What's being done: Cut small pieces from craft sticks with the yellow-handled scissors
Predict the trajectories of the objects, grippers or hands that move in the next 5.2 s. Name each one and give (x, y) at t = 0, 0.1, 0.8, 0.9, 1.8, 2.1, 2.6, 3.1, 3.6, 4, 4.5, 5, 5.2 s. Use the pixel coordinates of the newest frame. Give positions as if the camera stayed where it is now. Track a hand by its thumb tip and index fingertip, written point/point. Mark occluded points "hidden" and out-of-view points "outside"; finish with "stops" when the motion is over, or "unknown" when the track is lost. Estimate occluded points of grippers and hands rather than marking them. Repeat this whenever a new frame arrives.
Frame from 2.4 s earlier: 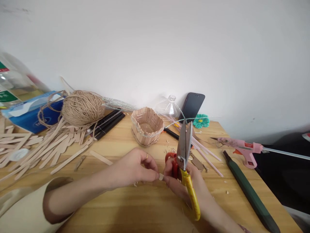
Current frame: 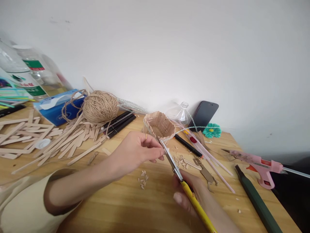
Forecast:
yellow and red handled scissors: (180, 177) (180, 177) (180, 177) (180, 177) (181, 178) (181, 178) (181, 181) (182, 181) (181, 179) (181, 178) (181, 178) (192, 172) (195, 167)
left hand: (164, 152)/(164, 155) (164, 152)/(164, 155) (165, 153)/(163, 155) (165, 153)/(163, 155) (164, 155)/(163, 156) (163, 156)/(162, 157) (164, 156)/(163, 157) (165, 157)/(167, 158) (164, 158)/(166, 158) (165, 158)/(169, 158) (165, 159)/(169, 158) (166, 154)/(167, 157) (163, 157)/(164, 161)
right hand: (170, 189)/(178, 193) (172, 191)/(178, 193) (169, 190)/(172, 191) (170, 194)/(171, 190) (172, 191)/(173, 193) (171, 192)/(178, 197) (170, 191)/(184, 198) (171, 183)/(189, 192) (169, 185)/(184, 187) (171, 183)/(188, 191) (173, 182)/(191, 191) (178, 178)/(192, 191) (185, 172)/(194, 189)

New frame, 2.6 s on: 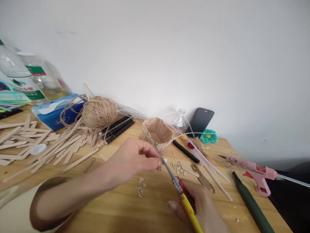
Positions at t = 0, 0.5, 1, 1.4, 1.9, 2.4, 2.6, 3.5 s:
yellow and red handled scissors: (178, 188) (180, 188) (178, 186) (179, 185) (179, 185) (190, 179) (192, 174) (184, 176)
small craft stick piece: (164, 161) (165, 162) (165, 162) (166, 162) (165, 161) (163, 161) (161, 164) (126, 181)
left hand: (161, 163)/(161, 164) (163, 164)/(164, 165) (162, 165)/(164, 165) (163, 165)/(166, 165) (163, 166)/(167, 165) (164, 161)/(165, 164) (161, 164)/(162, 167) (124, 174)/(127, 177)
right hand: (167, 199)/(181, 206) (169, 190)/(187, 200) (167, 192)/(181, 195) (169, 190)/(186, 199) (170, 189)/(188, 199) (175, 185)/(189, 199) (182, 179)/(192, 196) (171, 183)/(186, 196)

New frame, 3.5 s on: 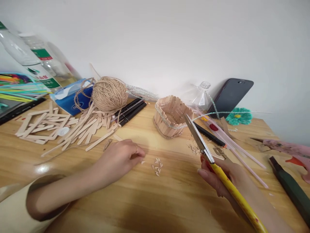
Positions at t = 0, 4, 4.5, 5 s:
yellow and red handled scissors: (210, 161) (206, 169) stops
small craft-stick basket: (172, 116) (163, 89) (168, 86) (161, 99)
left hand: (141, 156)/(144, 158) (143, 68)/(157, 62) (173, 96)/(170, 96) (153, 120)/(149, 123)
right hand: (193, 167)/(211, 181) (217, 173)/(213, 174) unknown

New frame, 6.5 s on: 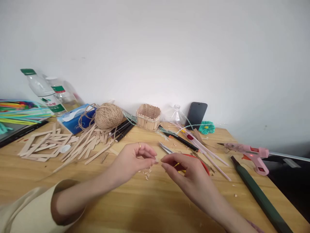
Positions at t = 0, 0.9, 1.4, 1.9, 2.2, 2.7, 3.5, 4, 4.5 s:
small craft stick offcut: (159, 162) (158, 166) (158, 165) (158, 165) (158, 165) (154, 163) (139, 168) (139, 169) (140, 171)
left hand: (157, 162)/(156, 157) (157, 166)/(158, 163) (158, 166)/(158, 164) (158, 166)/(157, 165) (158, 165)/(157, 166) (155, 164)/(152, 164) (136, 165)/(142, 168) (136, 168)/(138, 168) (138, 168)/(138, 171)
right hand: (165, 164)/(161, 168) (162, 167)/(159, 172) (161, 167)/(159, 173) (161, 168)/(159, 173) (159, 169)/(159, 174) (171, 171)/(166, 176) (169, 171)/(167, 178) stops

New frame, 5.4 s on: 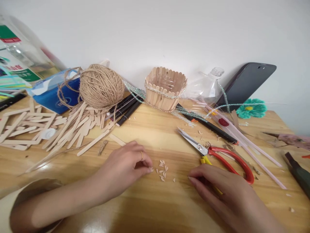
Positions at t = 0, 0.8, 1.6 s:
right hand: (194, 176)/(189, 184) (195, 177)/(191, 185) (194, 185)/(195, 197)

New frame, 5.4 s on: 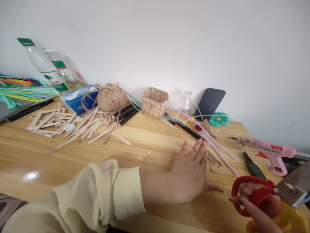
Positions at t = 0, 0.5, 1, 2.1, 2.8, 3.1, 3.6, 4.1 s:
yellow and red handled scissors: hidden hidden (238, 175) (171, 143) (170, 145) (169, 145) stops
left hand: (220, 183)/(205, 152) (154, 162)/(156, 164) (139, 157)/(141, 161) (156, 122)/(155, 123) stops

